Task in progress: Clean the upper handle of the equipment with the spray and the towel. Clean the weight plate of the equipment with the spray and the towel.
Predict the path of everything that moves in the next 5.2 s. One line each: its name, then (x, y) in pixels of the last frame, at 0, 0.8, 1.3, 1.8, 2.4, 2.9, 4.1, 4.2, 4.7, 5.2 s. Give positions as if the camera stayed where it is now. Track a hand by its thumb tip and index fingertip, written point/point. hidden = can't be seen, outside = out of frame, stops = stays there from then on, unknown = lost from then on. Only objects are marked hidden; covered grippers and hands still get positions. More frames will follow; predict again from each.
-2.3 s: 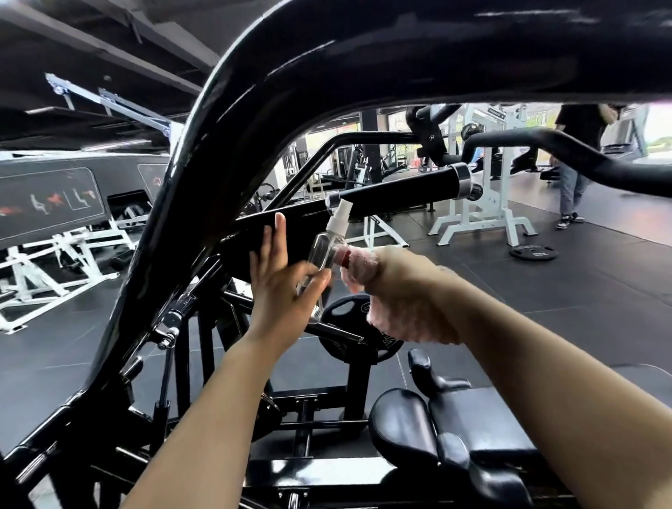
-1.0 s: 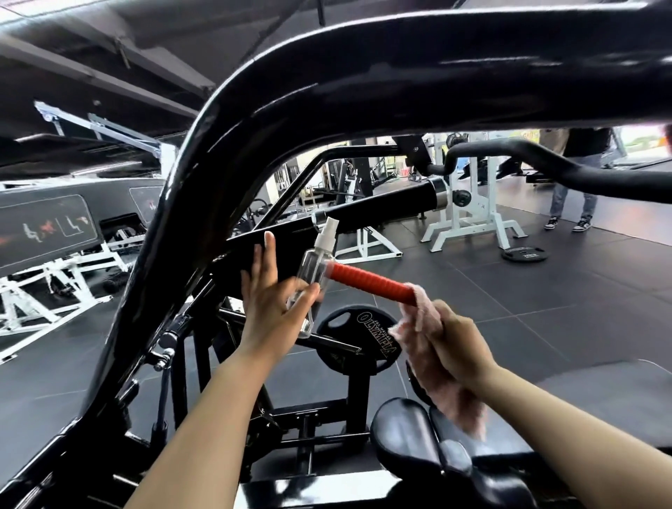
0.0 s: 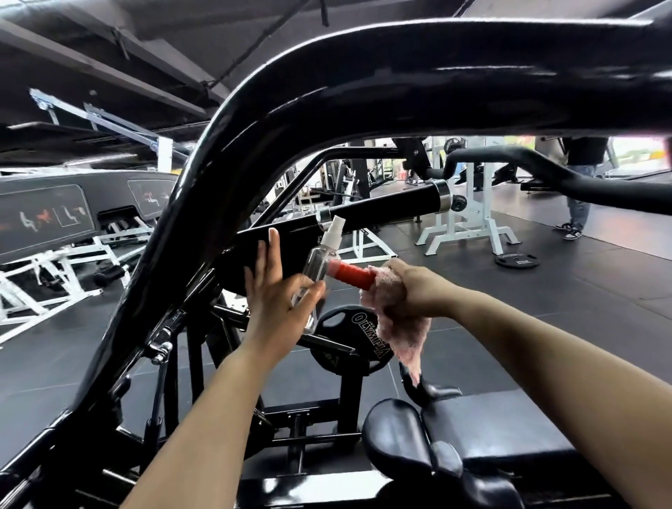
clear spray bottle: (317, 270) (317, 271) (317, 272) (319, 268) (314, 271) (311, 271) outside outside outside outside
pink striped towel: (399, 320) (397, 333) (435, 323) (356, 308) (366, 293) (397, 331) outside outside outside outside
left hand: (323, 282)/(319, 299) (322, 282)/(320, 301) (322, 284)/(318, 302) (319, 280)/(317, 298) (318, 285)/(311, 300) (318, 286)/(311, 300) outside outside outside outside
right hand: (385, 314)/(382, 286) (363, 304)/(376, 298) (409, 306)/(425, 299) (329, 282)/(340, 282) (359, 282)/(369, 272) (380, 299)/(389, 292) outside (364, 502)/(369, 482) outside outside

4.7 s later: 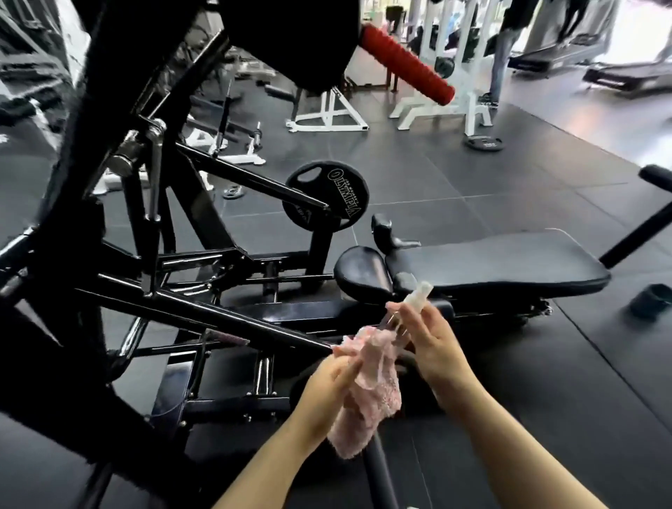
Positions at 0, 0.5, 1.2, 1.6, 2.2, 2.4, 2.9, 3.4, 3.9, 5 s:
clear spray bottle: (397, 326) (448, 433) (420, 454) (435, 485) outside outside (421, 450) (421, 445) (424, 443) (395, 458)
pink striped towel: (368, 391) (287, 380) (308, 352) (327, 342) (332, 336) (329, 339) (284, 407) (306, 356) (294, 367) (355, 454)
black 10 kg Olympia weight plate: (362, 397) (362, 397) (362, 397) (362, 397) (362, 397) (356, 394) (356, 387) (355, 409) (356, 389) (355, 401)
left hand: (364, 360)/(375, 373) (308, 400)/(294, 382) (354, 361)/(342, 340) (354, 357)/(343, 331) (354, 357)/(341, 329) (352, 359)/(339, 333) (303, 393)/(297, 381) (318, 367)/(308, 351) (309, 378)/(299, 367) (347, 434)/(356, 432)
right hand: (400, 301)/(394, 313) (443, 371)/(428, 408) (407, 407)/(406, 440) (415, 438)/(422, 473) outside (409, 494)/outside (414, 400)/(408, 432) (417, 397)/(407, 429) (424, 400)/(414, 426) (368, 443)/(368, 435)

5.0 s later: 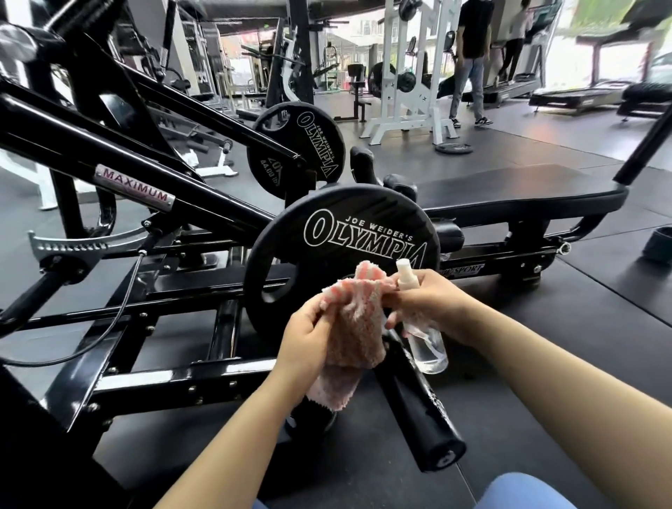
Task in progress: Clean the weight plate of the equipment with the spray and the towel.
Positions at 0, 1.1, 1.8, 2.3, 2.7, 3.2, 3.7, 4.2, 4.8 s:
clear spray bottle: (421, 322) (460, 204) (428, 339) (413, 326) (470, 402) (487, 432) (420, 337) (451, 379) (482, 423)
pink striped towel: (352, 331) (361, 216) (397, 361) (385, 340) (414, 400) (431, 433) (385, 348) (392, 366) (418, 404)
left hand: (335, 300)/(350, 287) (295, 153)/(315, 160) (372, 284)/(375, 304) (359, 268)/(373, 279) (382, 324)/(370, 339) (400, 330)/(386, 347) (357, 281)/(364, 296) (395, 317)/(391, 291) (439, 392)/(416, 327)
right hand: (372, 305)/(371, 300) (405, 190)/(432, 185) (395, 332)/(373, 322) (364, 304)/(360, 301) (399, 381)/(382, 348) (412, 396)/(392, 337) (367, 303)/(355, 291) (386, 364)/(375, 309) (437, 425)/(395, 336)

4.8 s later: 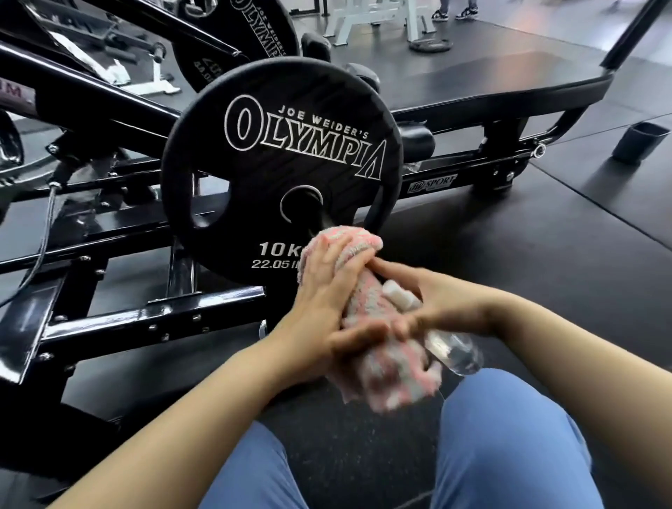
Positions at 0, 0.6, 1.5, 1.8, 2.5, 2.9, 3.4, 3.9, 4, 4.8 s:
clear spray bottle: (437, 332) (419, 307) (403, 295) (434, 347) (454, 367) (448, 349) (391, 251) (391, 218) (378, 192) (366, 150)
pink striped towel: (370, 320) (371, 311) (330, 254) (351, 294) (371, 342) (373, 345) (352, 290) (338, 264) (314, 241) (284, 140)
left hand: (390, 305)/(371, 238) (348, 253)/(342, 259) (332, 254)/(337, 264) (358, 274)/(377, 293) (412, 370)/(409, 343) (398, 375)/(399, 347) (336, 263)/(333, 245) (288, 257)/(289, 220) (258, 228)/(232, 179) (257, 127)/(237, 35)
right hand: (385, 340)/(346, 251) (349, 277)/(340, 272) (331, 251)/(346, 271) (362, 301)/(360, 314) (426, 363)/(371, 321) (428, 351)/(421, 357) (336, 251)/(324, 221) (328, 223)/(334, 218) (311, 173)/(326, 173) (338, 109)/(346, 120)

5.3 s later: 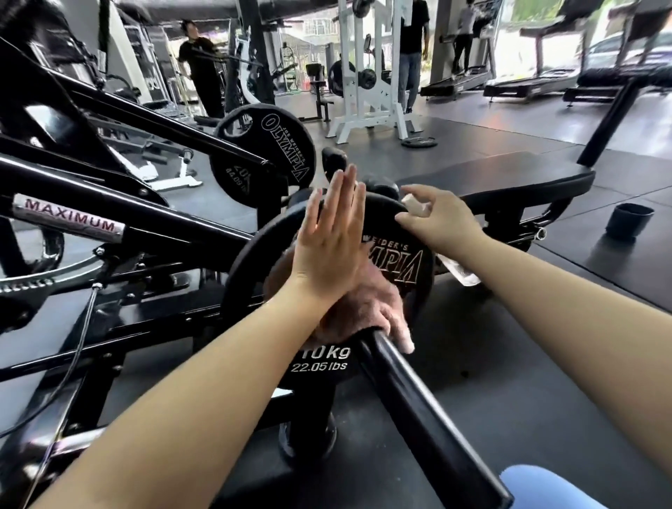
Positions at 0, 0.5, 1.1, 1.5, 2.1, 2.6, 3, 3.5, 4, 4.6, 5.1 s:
clear spray bottle: (442, 246) (421, 244) (413, 239) (404, 222) (387, 220) (417, 228) (435, 251) (433, 262) (404, 231) (373, 228) (362, 223)
pink striped towel: (355, 299) (342, 324) (342, 267) (339, 266) (315, 267) (327, 252) (329, 287) (347, 251) (284, 284) (291, 279) (276, 325)
left hand: (371, 237)/(353, 183) (325, 275)/(319, 276) (293, 188)/(293, 172) (300, 220)/(301, 209) (241, 218)/(243, 210) (376, 248)/(351, 193) (343, 284)/(371, 262) (348, 228)/(322, 195) (258, 272)/(248, 238) (276, 241)/(274, 219) (251, 317)/(222, 275)
right hand: (395, 212)/(398, 188) (377, 223)/(380, 191) (381, 224)/(384, 187) (358, 213)/(366, 183) (359, 202)/(345, 185) (377, 198)/(380, 211) (402, 214)/(390, 208) (400, 235)/(394, 210) (378, 214)/(373, 186) (329, 219)/(322, 181) (333, 218)/(322, 180)

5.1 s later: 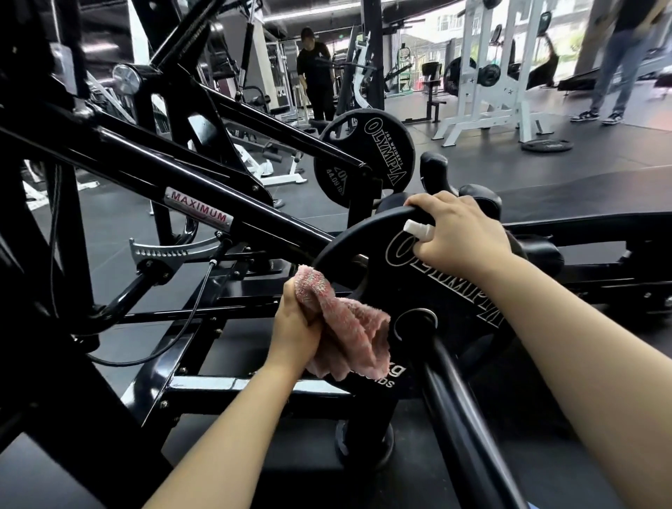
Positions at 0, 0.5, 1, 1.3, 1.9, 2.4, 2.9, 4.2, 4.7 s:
clear spray bottle: (446, 239) (461, 248) (459, 250) (460, 251) (459, 249) (463, 254) (467, 256) (465, 246) (471, 247)
pink striped towel: (342, 327) (353, 311) (395, 285) (391, 309) (339, 343) (394, 312) (374, 322) (331, 267) hidden
left hand: (321, 314)/(302, 271) (331, 308)/(308, 276) (397, 269)/(392, 256) (366, 298)/(362, 274) (338, 339)/(337, 299) (372, 265)/(392, 267) (415, 369)/(411, 292) (356, 260)/(329, 233) unknown
right hand: (414, 231)/(408, 191) (413, 236)/(412, 193) (402, 240)/(412, 195) (407, 240)/(411, 195) (413, 234)/(412, 192) (412, 247)/(413, 196) (417, 241)/(422, 194) (437, 231)/(429, 187) (441, 236)/(431, 190)

